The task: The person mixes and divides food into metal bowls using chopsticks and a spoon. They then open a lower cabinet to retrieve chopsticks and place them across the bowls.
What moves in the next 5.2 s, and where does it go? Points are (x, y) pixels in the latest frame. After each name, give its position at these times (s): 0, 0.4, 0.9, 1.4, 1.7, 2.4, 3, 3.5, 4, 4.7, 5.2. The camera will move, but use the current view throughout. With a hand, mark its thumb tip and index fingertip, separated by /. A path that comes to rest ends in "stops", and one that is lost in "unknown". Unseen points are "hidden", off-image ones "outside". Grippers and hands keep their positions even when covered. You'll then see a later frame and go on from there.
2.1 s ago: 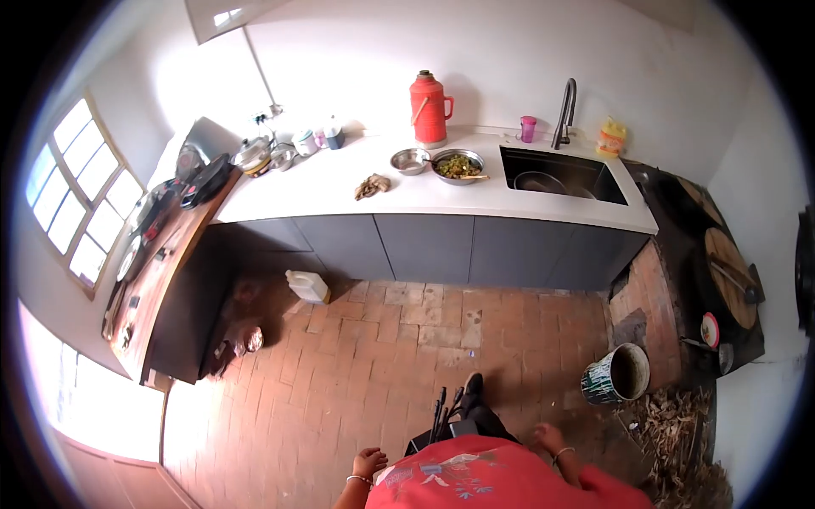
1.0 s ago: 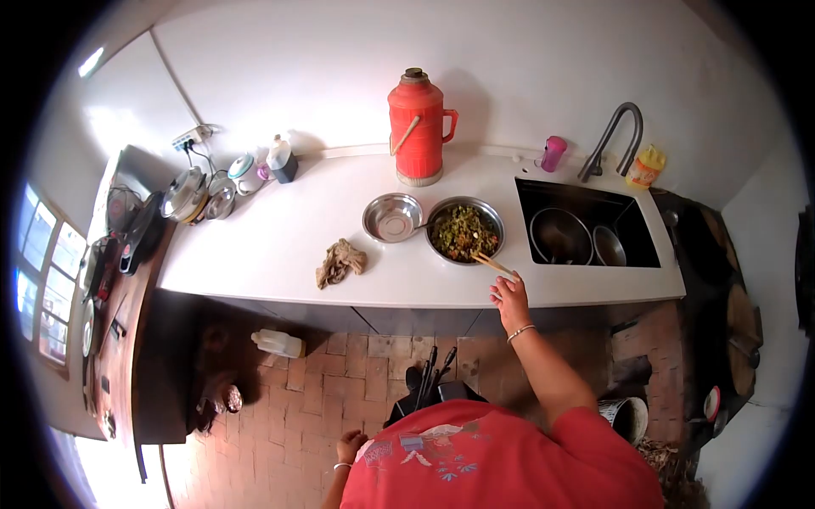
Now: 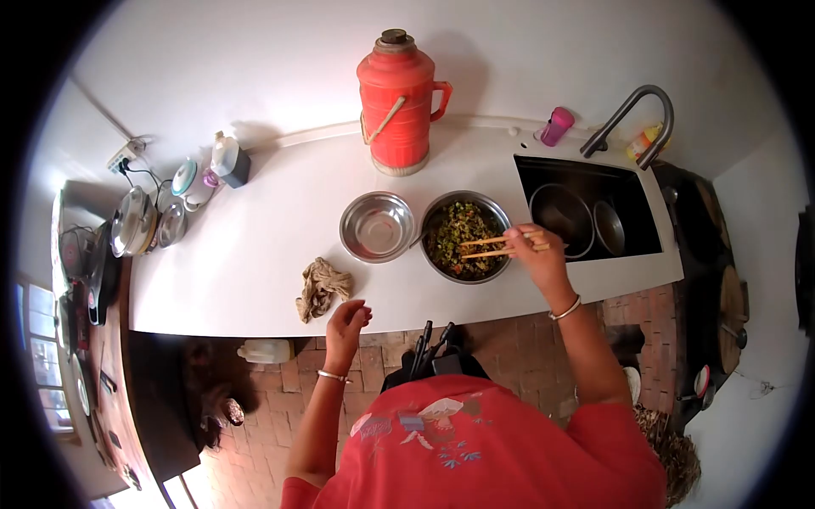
pair of wooden chopsticks: (504, 246) (475, 269) (476, 265) (502, 232) (525, 225) (516, 242) (501, 242) (523, 224) (533, 220) (541, 202) (537, 205)
metal spoon: (418, 239) (418, 239) (424, 235) (427, 217) (425, 224) (433, 237) (440, 229) (433, 235) stops
left hand: (361, 311)/(362, 303) (412, 259)/(400, 239) (418, 240)/(417, 239) (414, 233)/(412, 230) (411, 244)/(410, 242) (425, 256)/(423, 261) (428, 251)/(428, 247) (420, 258)/(420, 251) stops
right hand: (513, 233)/(510, 231) (475, 272)/(475, 268) (477, 275)/(476, 269) (504, 235)/(502, 230) (533, 219)/(529, 217) (529, 232)/(521, 234) (510, 232)/(505, 233) (535, 215)/(528, 216) (555, 208)/(545, 212) (577, 190)/(567, 193) (572, 192)/(561, 196)

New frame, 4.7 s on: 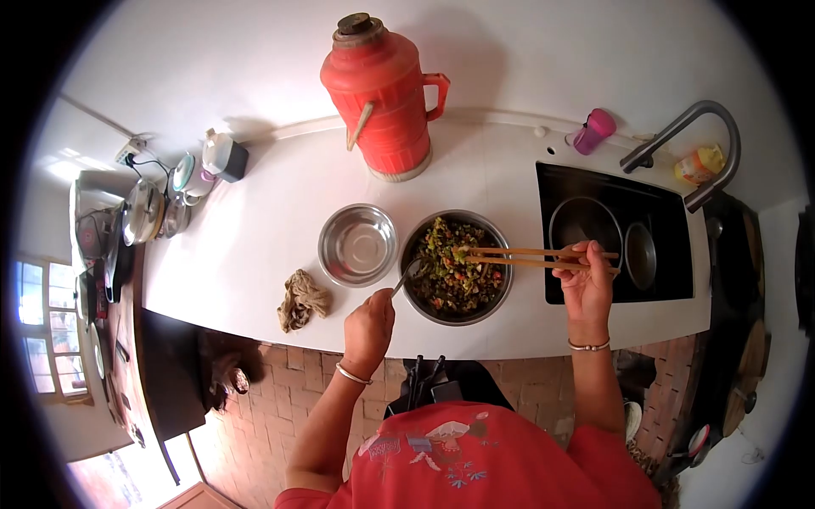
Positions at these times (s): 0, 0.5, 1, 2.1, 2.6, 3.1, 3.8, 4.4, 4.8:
pair of wooden chopsticks: (540, 258) (537, 259) (540, 268) (541, 273) (539, 275) (537, 276) (525, 294) (520, 293) (539, 286)
right hand: (596, 246)/(580, 248) (589, 244)/(574, 248) (561, 255)/(552, 258) (570, 260)/(558, 265) unknown

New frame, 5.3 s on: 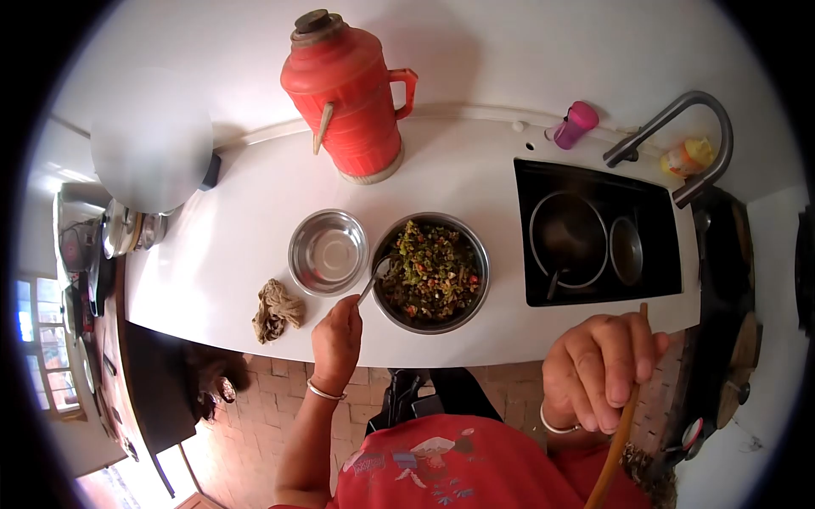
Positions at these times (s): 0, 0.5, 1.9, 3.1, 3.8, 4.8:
pair of wooden chopsticks: (624, 420) (531, 317) (501, 317) stops
metal spoon: (373, 280) (368, 281) (392, 299) (474, 258) (476, 261) (429, 263)
left hand: (355, 309)/(356, 300) (350, 312)/(351, 304) (383, 302)/(389, 295) (362, 296)/(373, 297) (382, 304)/(379, 303) (381, 302)/(378, 304)
right hand: (663, 323)/(644, 372) (553, 307)/(545, 312) (412, 321)/(396, 300) (484, 267)/(487, 261) (482, 257)/(478, 259) (450, 287)/(436, 276)

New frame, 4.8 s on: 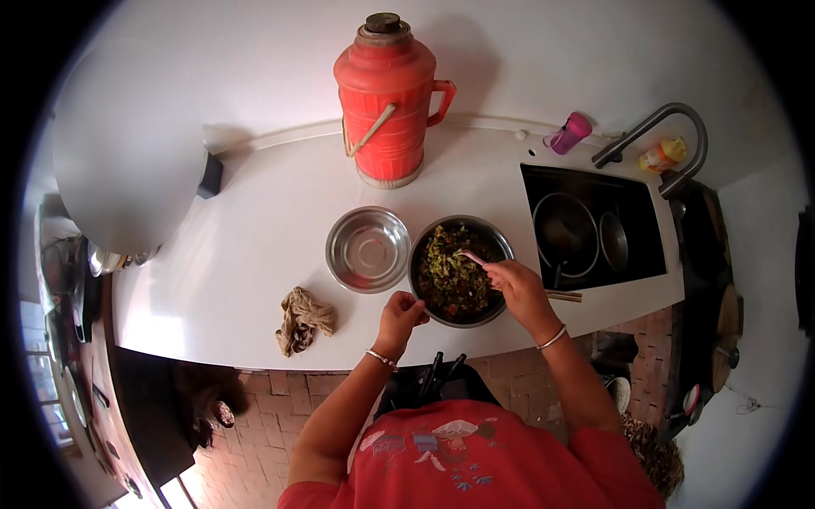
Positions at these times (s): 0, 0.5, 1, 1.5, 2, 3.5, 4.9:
metal spoon: (474, 257) (450, 243) (488, 247) (500, 250) (500, 254) (459, 323) (459, 323)
small steel bowl with white seasoning: (140, 257) (140, 257) (140, 257) (140, 257) (140, 257) (147, 256) (449, 263)
left hand: (421, 300)/(417, 302) (421, 301)/(417, 301) (422, 298)/(420, 299) (322, 343)/(331, 344) (171, 317)/(178, 314) (154, 278)/(159, 274) (400, 285)/(399, 242)
right hand: (498, 276)/(487, 267) (477, 257)/(464, 246) (508, 264)/(497, 255) (521, 269)/(509, 259) (506, 269)/(502, 258) (467, 348)/(465, 331) (532, 331)/(534, 315)

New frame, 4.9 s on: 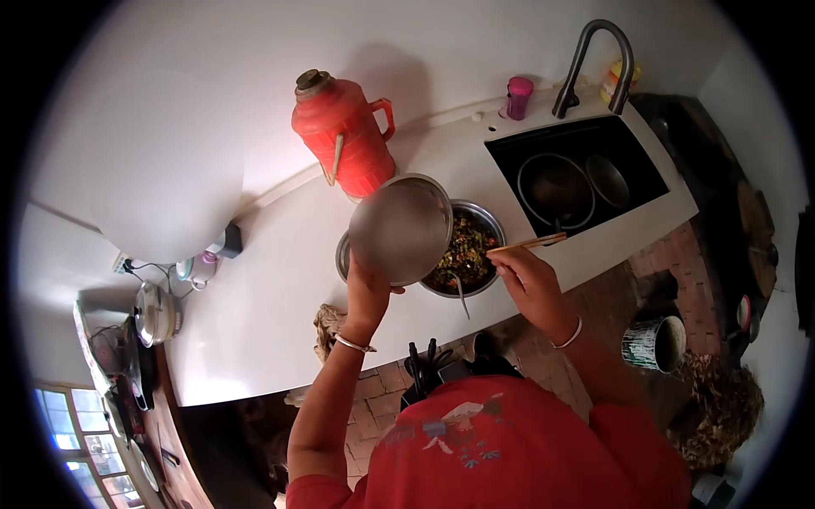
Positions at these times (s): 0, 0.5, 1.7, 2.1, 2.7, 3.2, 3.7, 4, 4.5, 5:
pair of wooden chopsticks: (527, 244) (527, 244) (527, 244) (527, 244) (527, 244) (499, 255) (511, 239) (505, 229) (493, 222) (475, 232)
metal spoon: (461, 295) (461, 295) (461, 295) (461, 295) (461, 295) (461, 295) (461, 295) (461, 295) (451, 290) (425, 282)
small steel bowl with white seasoning: (401, 230) (406, 226) (401, 217) (402, 216) (281, 282) (269, 303) (262, 297) stops
left hand: (381, 264)/(371, 232) (390, 258)/(377, 221) (390, 253)/(368, 222) (388, 256)/(386, 239) (287, 304)/(295, 300) (276, 319)/(283, 319) (342, 317)/(349, 315) (455, 309)/(463, 301) (453, 313)/(451, 305) (429, 310)/(431, 304)
right hand: (502, 268)/(495, 252) (512, 297)/(505, 285) (532, 292)/(527, 283) (535, 288)/(530, 280) (531, 247)/(533, 233) (480, 246)/(482, 243) (504, 228)/(502, 226) (502, 222)/(499, 217) (496, 216)/(491, 213) (474, 226)/(475, 229)

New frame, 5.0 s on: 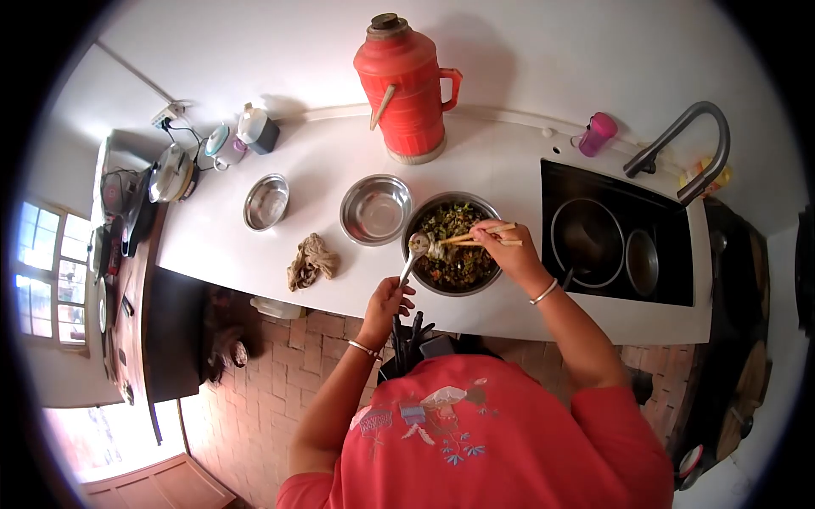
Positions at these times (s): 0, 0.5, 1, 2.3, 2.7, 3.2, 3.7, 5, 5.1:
pair of wooden chopsticks: (480, 238) (462, 280) (486, 248) (475, 280) (491, 241) (527, 251) (509, 245) (515, 265) (507, 264)
metal spoon: (411, 260) (414, 245) (425, 246) (423, 243) (425, 246) (399, 243) (419, 246) (419, 269) (428, 268)
left hand: (399, 288)/(406, 283) (410, 272)/(408, 268) (415, 272)/(411, 262) (416, 271)/(414, 262) (414, 271)/(412, 264) (381, 250)/(385, 247) (408, 250)/(413, 246) (404, 268)/(402, 269) (416, 269)/(414, 271)
right hand: (477, 233)/(477, 235) (455, 281)/(454, 274) (488, 251)/(486, 243) (476, 287)/(474, 281) (490, 244)/(487, 237) (525, 245)/(523, 243) (510, 233)/(503, 234) (513, 254)/(510, 256) (505, 254)/(502, 254)

